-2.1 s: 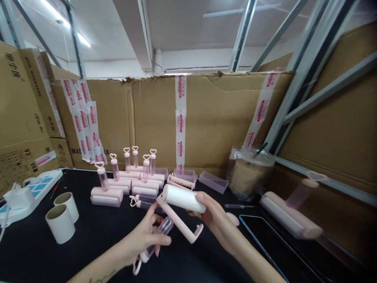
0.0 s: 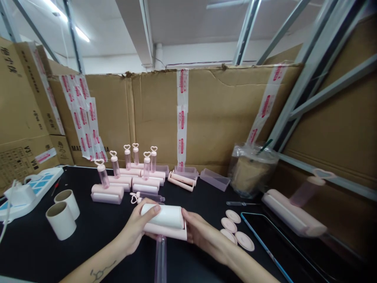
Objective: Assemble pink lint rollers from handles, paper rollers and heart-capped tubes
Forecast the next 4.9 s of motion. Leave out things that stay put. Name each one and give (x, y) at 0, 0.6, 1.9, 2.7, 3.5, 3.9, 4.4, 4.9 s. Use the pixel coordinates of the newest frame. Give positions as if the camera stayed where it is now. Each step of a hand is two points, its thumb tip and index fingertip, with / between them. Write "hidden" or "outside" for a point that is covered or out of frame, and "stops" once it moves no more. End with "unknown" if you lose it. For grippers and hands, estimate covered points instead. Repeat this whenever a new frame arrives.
white paper roll: (164, 215) (167, 219) (170, 213) (177, 198) (180, 201) (180, 202) (189, 250) (185, 219)
pink roller frame with handle: (165, 231) (167, 234) (169, 229) (169, 206) (171, 208) (172, 208) (175, 249) (179, 202)
translucent pink cover: (214, 179) (214, 179) (214, 179) hidden (190, 191) (189, 196) (195, 250) (187, 226)
left hand: (159, 205)/(158, 207) (162, 209)/(156, 213) (158, 205)/(158, 199) (164, 216)/(157, 213) (165, 219)/(159, 215) (165, 221)/(161, 216) (160, 259)/(162, 245) (139, 194)/(162, 199)
right hand: (181, 207)/(183, 222) (182, 209)/(185, 221) (181, 214)/(181, 208) unknown

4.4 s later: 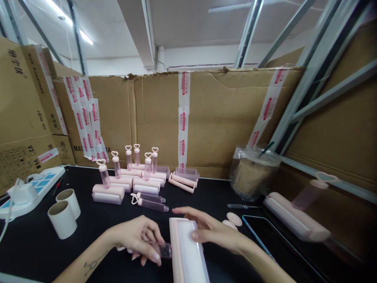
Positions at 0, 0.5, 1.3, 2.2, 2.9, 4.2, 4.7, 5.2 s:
white paper roll: (190, 252) (185, 220) (169, 207) (104, 217) (103, 211) stops
pink roller frame with handle: (175, 250) (180, 203) (169, 195) (104, 209) (105, 203) stops
translucent pink cover: (196, 252) (187, 229) (169, 213) (98, 229) (103, 215) stops
heart-capped tube handle: (151, 205) (151, 205) (151, 205) (151, 205) (158, 210) (159, 217) (161, 222) (163, 221)
pink roller frame: (181, 186) (181, 186) (181, 186) (181, 186) (177, 185) (177, 212) (177, 216) (177, 219)
left hand: (160, 260)/(163, 246) (140, 194)/(162, 200) (154, 198)/(155, 195) (163, 267)/(169, 255) (155, 212)/(159, 198) (159, 222)/(163, 207) (160, 226)/(163, 215) (159, 226)/(160, 214)
right hand: (193, 236)/(176, 209) (202, 217)/(189, 194) (186, 202)/(181, 190) (117, 223)/(121, 204) (180, 183)/(179, 185) (179, 219)/(169, 205) (179, 223)/(169, 210) (176, 225)/(173, 221)

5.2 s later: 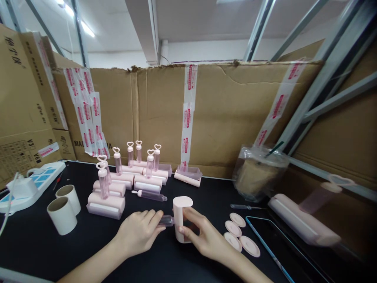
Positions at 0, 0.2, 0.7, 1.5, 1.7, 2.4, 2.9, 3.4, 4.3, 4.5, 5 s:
heart-capped tube handle: (165, 221) (166, 220) (165, 223) (164, 230) (161, 224) (162, 233) stops
pink roller frame: (180, 219) (181, 221) (182, 221) (188, 235) (184, 214) (187, 231) stops
white paper roll: (62, 215) (62, 215) (62, 215) (62, 215) (62, 215) (62, 215) (62, 215) (103, 197) (175, 239) (175, 239) (175, 246)
round pink end cap: (237, 220) (237, 220) (237, 220) (237, 220) (237, 220) (237, 220) (237, 220) (217, 197) (180, 220) (178, 220) (179, 234)
left hand: (160, 225)/(162, 212) (161, 224)/(163, 210) (162, 227)/(163, 213) (166, 235)/(162, 235) (165, 231)/(164, 216) (147, 208)/(150, 194) unknown
right hand: (179, 225)/(175, 221) (177, 225)/(178, 225) (176, 227)/(177, 226) (185, 232)/(172, 222) (181, 224)/(177, 208) (197, 211)/(197, 216) (236, 215)/(233, 216) (219, 191)/(214, 192) (189, 226)/(182, 217) (189, 233)/(179, 218) (192, 243)/(182, 226)

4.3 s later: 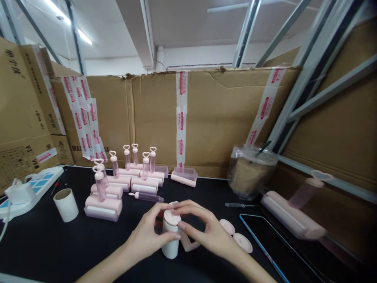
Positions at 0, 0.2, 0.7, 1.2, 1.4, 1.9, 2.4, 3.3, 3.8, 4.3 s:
heart-capped tube handle: (152, 228) (152, 228) (152, 228) (152, 228) (152, 228) (152, 228) (152, 228) (157, 231) (162, 235) (165, 236)
pink roller frame: (186, 241) (186, 241) (186, 241) (186, 241) (186, 241) (186, 241) (186, 241) (178, 227) (172, 206) (170, 209)
white paper roll: (171, 238) (171, 238) (171, 245) (171, 240) (163, 218) (161, 199) (164, 200) (182, 192) (185, 192) (177, 198)
round pink end cap: (172, 217) (171, 218) (172, 231) (168, 223) (148, 199) hidden hidden hidden hidden hidden
round pink end cap: hidden hidden hidden (225, 236) (218, 220) (180, 199) (182, 198) hidden hidden hidden
left hand: (179, 236)/(175, 209) (178, 235)/(176, 214) (175, 242)/(178, 222) (172, 236)/(173, 211) (157, 203)/(158, 191) (149, 194)/(148, 192) (151, 196)/(148, 194) (164, 222)/(163, 211) (176, 230)/(163, 218) (174, 233)/(165, 220)
right hand: (181, 223)/(174, 215) (182, 230)/(172, 216) (184, 238)/(174, 224) (232, 242)/(219, 228) (221, 224)/(213, 217) (182, 207)/(183, 199) (185, 205)/(184, 197) (196, 192)/(189, 190) (199, 190)/(193, 184) (193, 194)/(186, 190)

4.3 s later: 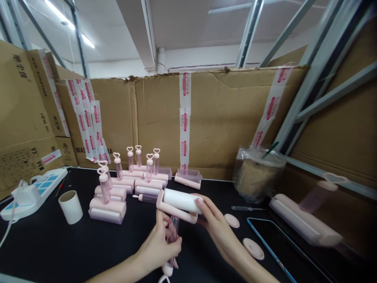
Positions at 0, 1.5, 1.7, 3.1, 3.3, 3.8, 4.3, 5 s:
heart-capped tube handle: (171, 241) (174, 261) (170, 258) (171, 264) (172, 266) (171, 268) (166, 265) (171, 268)
pink roller frame: (176, 212) (175, 232) (174, 231) (174, 233) (174, 235) (174, 236) (171, 234) (175, 240)
white paper roll: (183, 201) (174, 217) (171, 217) (172, 218) (173, 218) (173, 219) (170, 219) (172, 224)
left hand: (180, 238)/(170, 224) (168, 209)/(164, 210) (167, 207)/(162, 208) (167, 209)/(160, 211) (167, 209)/(160, 212) (168, 210)/(161, 212) (167, 210)/(163, 209) (171, 214)/(164, 214)
right hand: (199, 198)/(191, 193) (189, 224)/(183, 207) (189, 214)/(188, 225) (189, 214)/(195, 220) (189, 213)/(195, 219) (189, 215)/(197, 220) (186, 216)/(192, 224) (189, 220)/(193, 230)

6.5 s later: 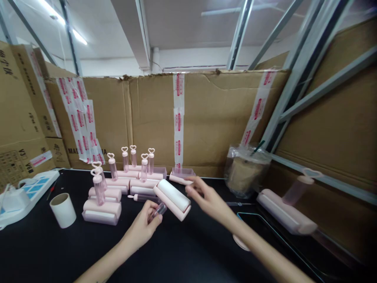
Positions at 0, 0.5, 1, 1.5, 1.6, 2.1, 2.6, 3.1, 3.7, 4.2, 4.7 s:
heart-capped tube handle: (158, 211) (160, 216) (161, 216) (159, 216) (161, 217) (160, 218) (162, 221) (165, 229) (171, 177) (185, 180) (189, 173)
pink roller frame: (168, 204) (174, 213) (174, 213) (173, 213) (174, 214) (175, 217) (178, 221) (180, 229) (178, 199) (178, 202) (182, 191)
white paper roll: (174, 195) (182, 206) (182, 206) (183, 208) (184, 210) (185, 215) (189, 220) (193, 229) (184, 213) (178, 213) (180, 201)
translucent pink cover: (183, 173) (183, 173) (182, 174) (216, 183) (210, 201) (202, 215) (202, 218) (198, 228) (185, 219) (177, 218) (179, 205)
left hand: (164, 213)/(159, 210) (166, 221)/(162, 215) (164, 222)/(161, 215) (163, 221)/(162, 213) (164, 221)/(163, 214) (164, 223)/(164, 216) (167, 225)/(166, 218) (170, 232)/(173, 221) (153, 199)/(148, 186) (163, 218)/(160, 195) (145, 208)/(151, 200)
right hand: (186, 185)/(183, 178) (188, 170)/(187, 169) (189, 167)/(189, 165) (216, 168)/(207, 167) (207, 183)/(200, 176) (194, 199)/(193, 184) (194, 202)/(191, 186) (186, 211)/(185, 196) (196, 206)/(187, 198) (188, 220)/(184, 198) (189, 205)/(188, 189)

